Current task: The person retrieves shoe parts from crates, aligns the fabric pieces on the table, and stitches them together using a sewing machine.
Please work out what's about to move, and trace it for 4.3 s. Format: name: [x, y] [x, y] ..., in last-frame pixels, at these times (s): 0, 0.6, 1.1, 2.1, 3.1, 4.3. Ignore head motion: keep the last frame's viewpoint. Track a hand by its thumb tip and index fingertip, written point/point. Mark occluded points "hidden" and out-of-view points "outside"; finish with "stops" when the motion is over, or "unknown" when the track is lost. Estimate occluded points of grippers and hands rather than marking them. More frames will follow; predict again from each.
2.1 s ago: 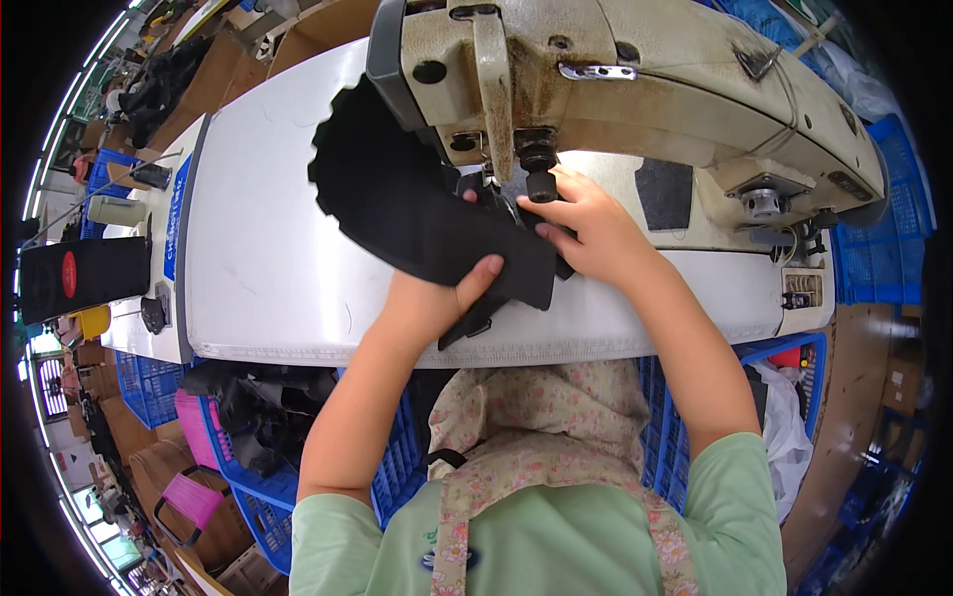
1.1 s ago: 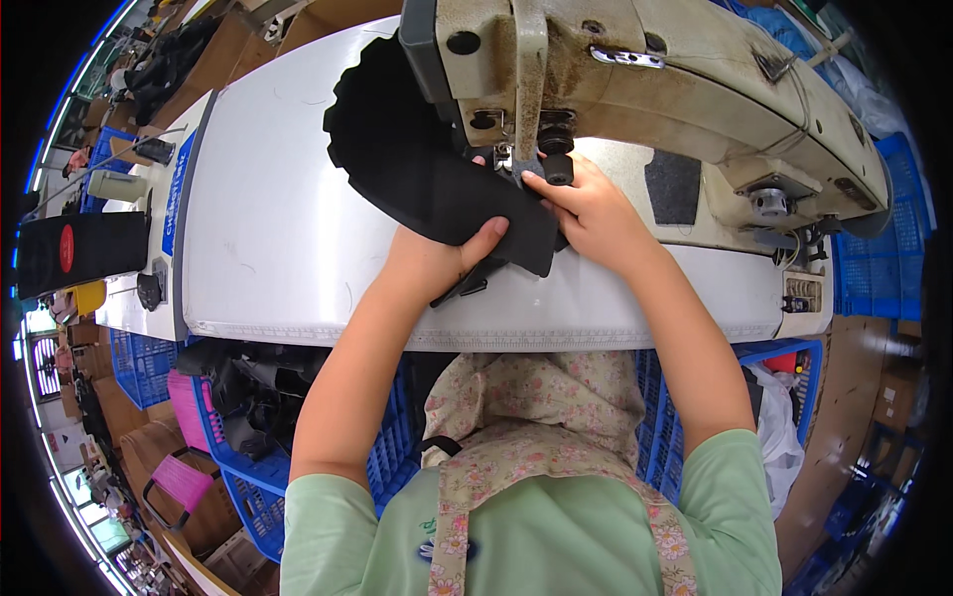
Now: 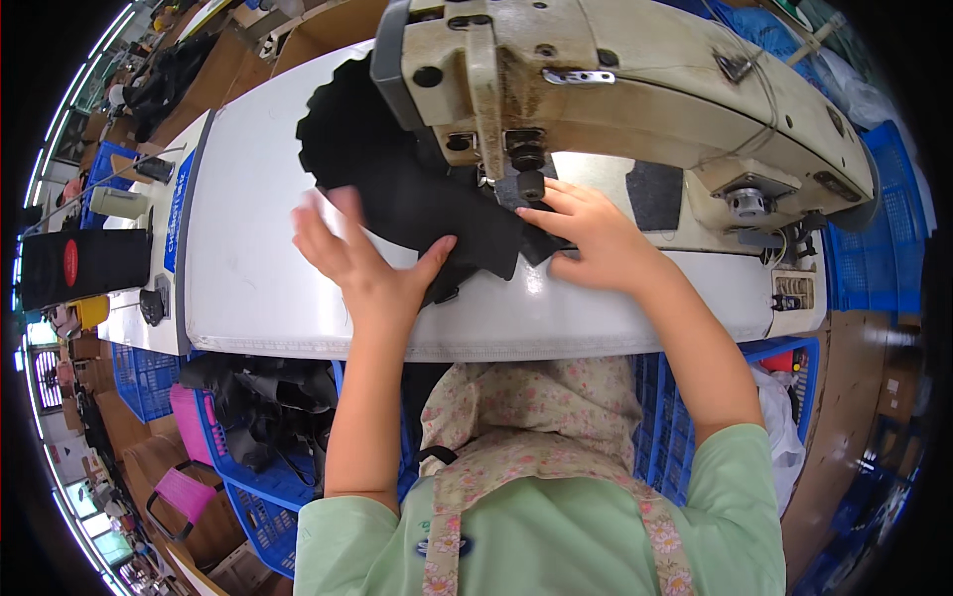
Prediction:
black fabric shoe upper with notched edge: [427, 201] [423, 189] [422, 195] [418, 174] stops
left hand: [396, 215]/[325, 198] [474, 274]/[477, 213] [481, 271]/[485, 208] [444, 252]/[472, 210] [454, 246]/[475, 196] [452, 245]/[477, 201]
right hand: [563, 256]/[529, 215] [558, 225]/[524, 209] [545, 223]/[524, 217] [526, 246]/[503, 220] [537, 216]/[506, 204] [534, 234]/[508, 217]

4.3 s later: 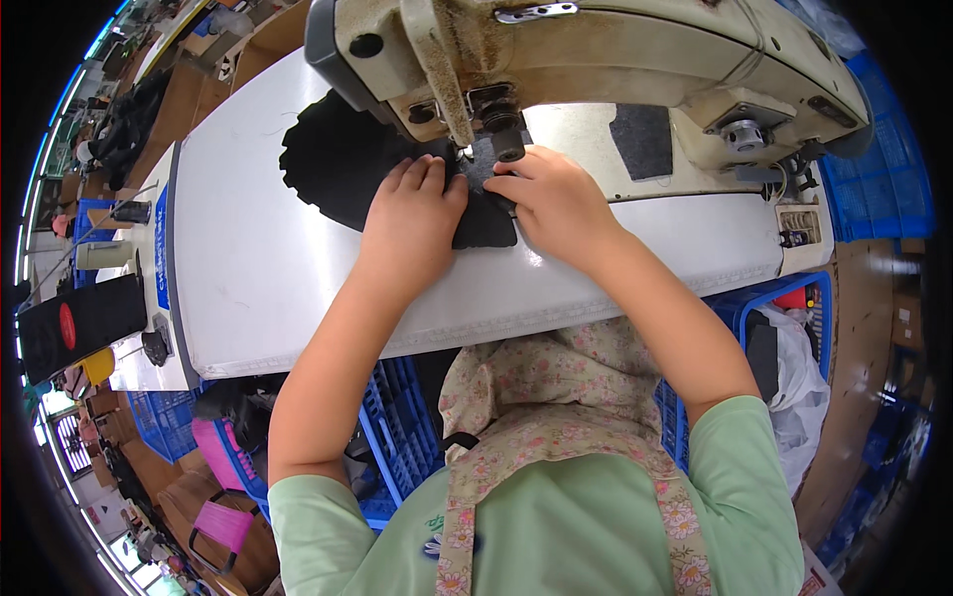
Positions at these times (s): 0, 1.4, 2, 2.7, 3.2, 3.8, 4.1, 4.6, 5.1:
black fabric shoe upper with notched edge: [395, 158] [395, 186] [393, 181] [381, 166] [378, 159] [369, 133] [355, 131] [391, 164] [413, 176]
left hand: [440, 225]/[458, 175] [475, 229]/[469, 166] [483, 215]/[470, 157] [431, 224]/[454, 171] [427, 219]/[452, 173] [408, 202]/[445, 152] [411, 210]/[444, 156] [483, 219]/[467, 192] [440, 252]/[456, 206]
right hand: [523, 200]/[493, 187] [523, 160]/[498, 159] [527, 155]/[497, 148] [540, 182]/[499, 170] [530, 173]/[495, 161] [533, 165]/[490, 153] [531, 167]/[492, 161] [522, 219]/[491, 188] [526, 210]/[497, 201]

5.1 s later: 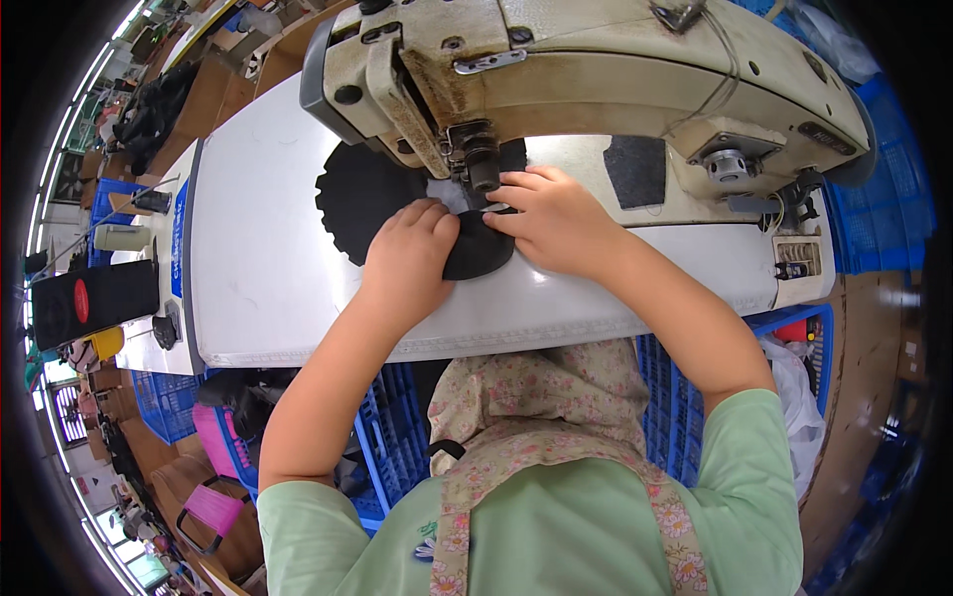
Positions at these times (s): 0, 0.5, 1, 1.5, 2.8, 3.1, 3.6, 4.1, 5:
black fabric shoe upper with notched edge: [414, 194] [409, 184] [404, 163] [394, 150] [391, 160] [398, 162] [493, 173] stops
left hand: [435, 266]/[452, 225] [431, 261]/[449, 215] [421, 235]/[442, 190] [417, 216]/[434, 181] [469, 217]/[472, 192] [467, 232]/[462, 224] [447, 211]/[444, 192] [442, 216]/[448, 190] [442, 220]/[449, 193]
right hand: [519, 232]/[491, 221] [518, 229]/[490, 211] [511, 207]/[488, 196] [510, 196]/[489, 183] [531, 135]/[517, 117] [514, 162]/[502, 141] [533, 215]/[502, 172] [531, 222]/[500, 189] [530, 227]/[497, 196]

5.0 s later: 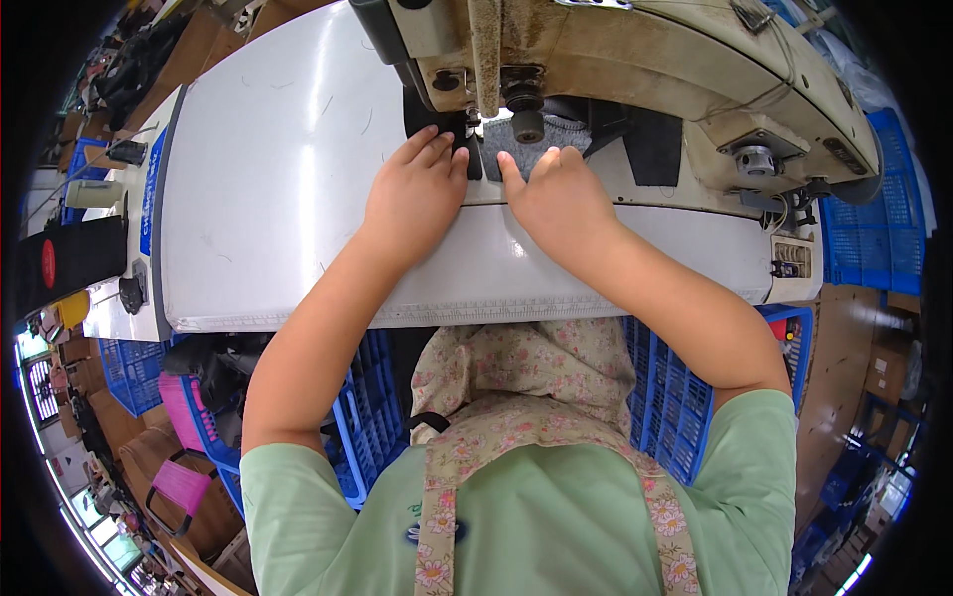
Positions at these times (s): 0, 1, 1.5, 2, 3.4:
black fabric shoe upper with notched edge: [506, 137] [506, 123] [539, 107] [544, 106] [571, 125]
left hand: [447, 178]/[458, 150] [444, 144]/[455, 125] [452, 123]/[439, 125] [447, 122]/[442, 120] [456, 138]/[458, 131]
right hand: [540, 194]/[508, 159] [517, 168]/[513, 153] [525, 157]/[494, 133] [515, 157]/[506, 139] [526, 157]/[510, 138]

